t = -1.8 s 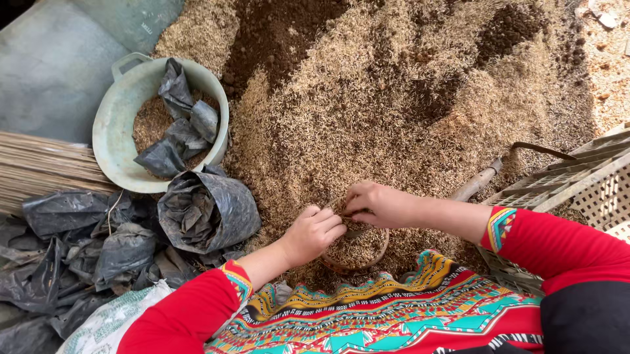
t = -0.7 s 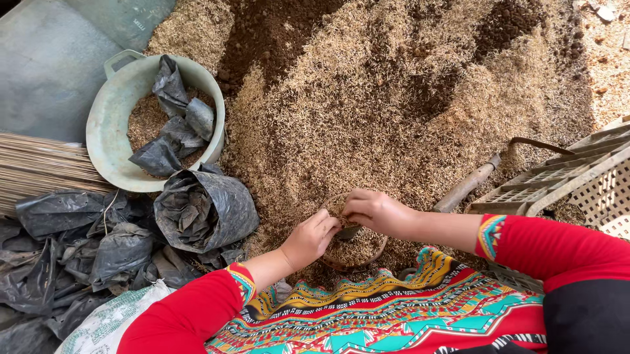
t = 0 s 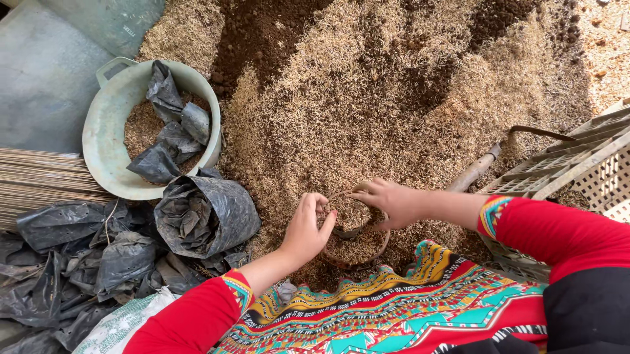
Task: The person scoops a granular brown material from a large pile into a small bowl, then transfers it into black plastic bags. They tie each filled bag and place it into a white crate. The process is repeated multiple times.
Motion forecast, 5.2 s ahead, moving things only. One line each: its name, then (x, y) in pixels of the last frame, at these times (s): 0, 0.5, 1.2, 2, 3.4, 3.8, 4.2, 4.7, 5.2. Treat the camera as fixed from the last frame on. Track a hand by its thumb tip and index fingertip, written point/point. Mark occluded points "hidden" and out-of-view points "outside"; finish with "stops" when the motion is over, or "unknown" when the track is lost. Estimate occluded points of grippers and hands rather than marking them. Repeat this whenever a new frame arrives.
left hand: (333, 213)/(324, 203) (342, 231)/(337, 220) (337, 248)/(337, 244) (349, 205)/(346, 197) (332, 202)/(328, 207) (334, 199)/(330, 205) (341, 214)/(325, 224) (325, 239)/(339, 221) (329, 232)/(331, 231)
right hand: (379, 219)/(350, 192) (366, 210)/(358, 202) (365, 242)/(357, 237) (361, 187)/(358, 179) (358, 217)/(340, 210) (356, 231)/(341, 225) (368, 210)/(352, 207) (383, 194)/(381, 192) (354, 218)/(345, 210)

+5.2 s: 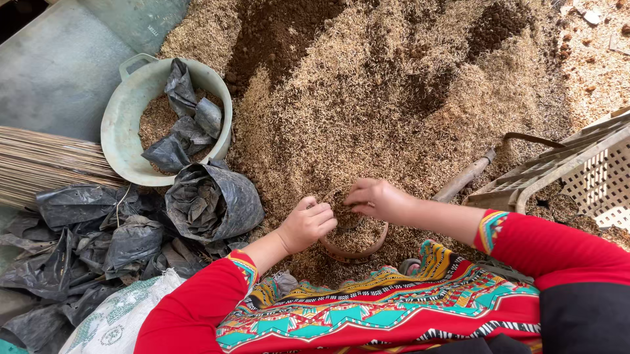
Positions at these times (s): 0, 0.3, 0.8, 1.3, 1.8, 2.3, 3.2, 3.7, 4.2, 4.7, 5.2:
left hand: (328, 226)/(330, 224) (335, 233)/(334, 228) (343, 193)/(340, 197) (328, 233)/(337, 223) (335, 231)/(337, 225) (335, 210)/(332, 202) (339, 205)/(330, 203) (342, 196)/(336, 187) (334, 226)/(338, 220) (330, 230)/(332, 224) (329, 220)/(337, 210)
right hand: (353, 213)/(344, 206) (358, 201)/(348, 197) (362, 217)/(345, 208) (358, 223)/(344, 215) (367, 231)/(356, 224) (355, 197)/(354, 189) (345, 190)/(345, 183) (356, 197)/(354, 185) (360, 219)/(346, 212) (371, 209)/(363, 193) (371, 201)/(366, 197)

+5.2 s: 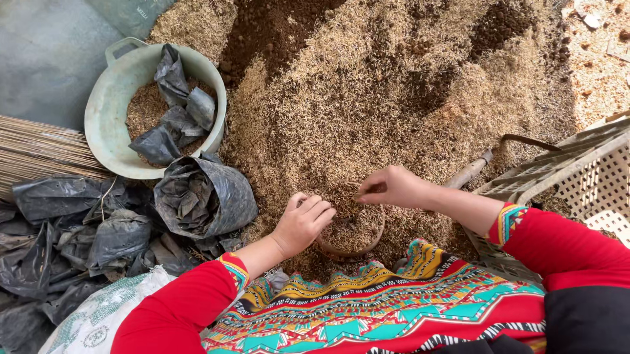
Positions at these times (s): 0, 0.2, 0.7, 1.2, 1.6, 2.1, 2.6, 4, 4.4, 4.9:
small black plastic planting bag: (341, 206) (336, 210) (339, 211) (343, 208) (343, 211) (494, 175) (615, 196) (613, 198) hidden hidden
left hand: (325, 221)/(333, 210) (326, 225)/(333, 218) (328, 229)/(332, 224) (337, 197)/(337, 188) (337, 192)/(334, 190) (317, 218)/(295, 224) (343, 219)/(338, 218) (318, 182)/(312, 186) (257, 194)/(251, 192) (199, 196)/(186, 187)
right hand: (367, 200)/(363, 196) (350, 207)/(335, 202) (361, 204)/(339, 204) (345, 203)/(345, 183) (345, 196)/(349, 195) (526, 166)/(515, 171) outside/(625, 212) outside (436, 135)/(428, 126) (352, 226)/(345, 222)

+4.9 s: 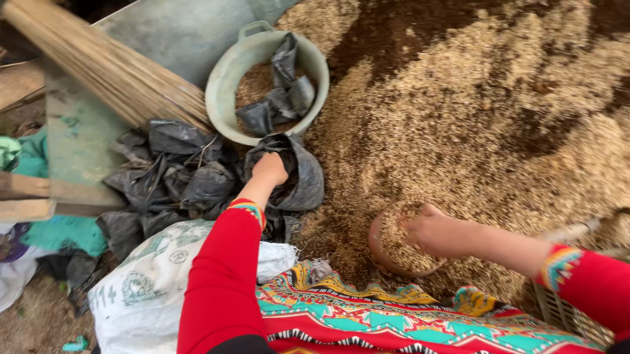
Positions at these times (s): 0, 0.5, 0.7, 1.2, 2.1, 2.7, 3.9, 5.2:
small black plastic planting bag: hidden (279, 151) (321, 150) (398, 179) (413, 176) (408, 180) (412, 210) (426, 224)
left hand: (284, 171)/(276, 160) (282, 149)/(276, 153) (309, 140)/(308, 145) (397, 163)/(394, 170) (392, 186)/(392, 170) (392, 183)/(401, 174) (409, 213)/(414, 206) (412, 222)/(429, 210)
right hand: (421, 250)/(414, 244) (422, 246)/(413, 240) (409, 219)/(404, 213) (410, 187)/(413, 174) (437, 173)/(435, 163) (424, 177)/(424, 163) (424, 212)/(432, 190) (461, 165)/(473, 170)

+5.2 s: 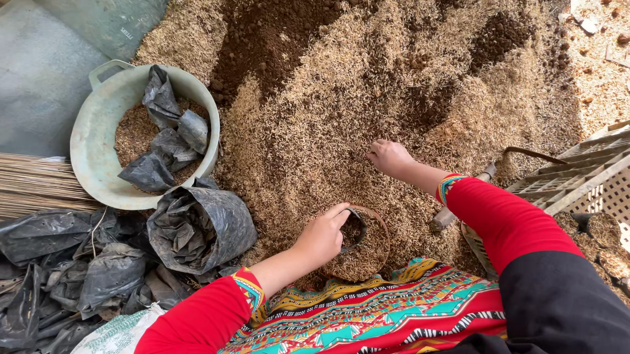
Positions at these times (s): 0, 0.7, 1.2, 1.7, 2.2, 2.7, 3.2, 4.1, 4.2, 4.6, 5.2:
right hand: (367, 154)/(378, 155) (385, 146)/(383, 139) (351, 162)/(356, 135) (363, 187)/(355, 175) (331, 204)/(337, 197) (363, 235)/(347, 224) (376, 216)/(363, 210) (351, 187)/(344, 186) (343, 195)/(339, 181) (368, 237)/(354, 233) (341, 204)/(345, 175)

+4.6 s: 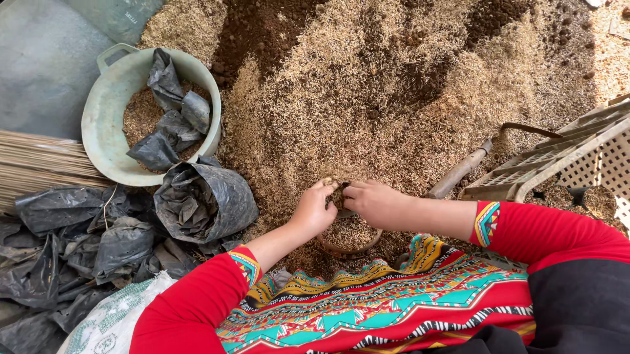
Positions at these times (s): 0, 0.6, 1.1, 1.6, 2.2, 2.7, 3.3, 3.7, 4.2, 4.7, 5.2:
small black plastic planting bag: (340, 200) (353, 203) (347, 202) (336, 203) (346, 202) (345, 201) (342, 205) (339, 210) (346, 205) (344, 206) (337, 212)
left hand: (331, 205)/(337, 190) (334, 206)/(348, 187) (329, 206)/(337, 186) (328, 210)/(332, 189) (330, 212)/(339, 193) (341, 217)/(345, 196) (324, 220)/(333, 212) (327, 223)/(333, 216) (333, 226)/(347, 213) (322, 223)/(335, 213) (326, 221)/(332, 215)
right hand: (365, 210)/(351, 207) (340, 181)/(345, 153) (343, 176)/(336, 173) (353, 211)/(330, 202) (380, 169)/(371, 163) (399, 209)/(380, 182) (354, 208)/(333, 183) (350, 210)/(348, 209) (397, 210)/(369, 180) (372, 199)/(359, 190) (353, 219)/(342, 212)

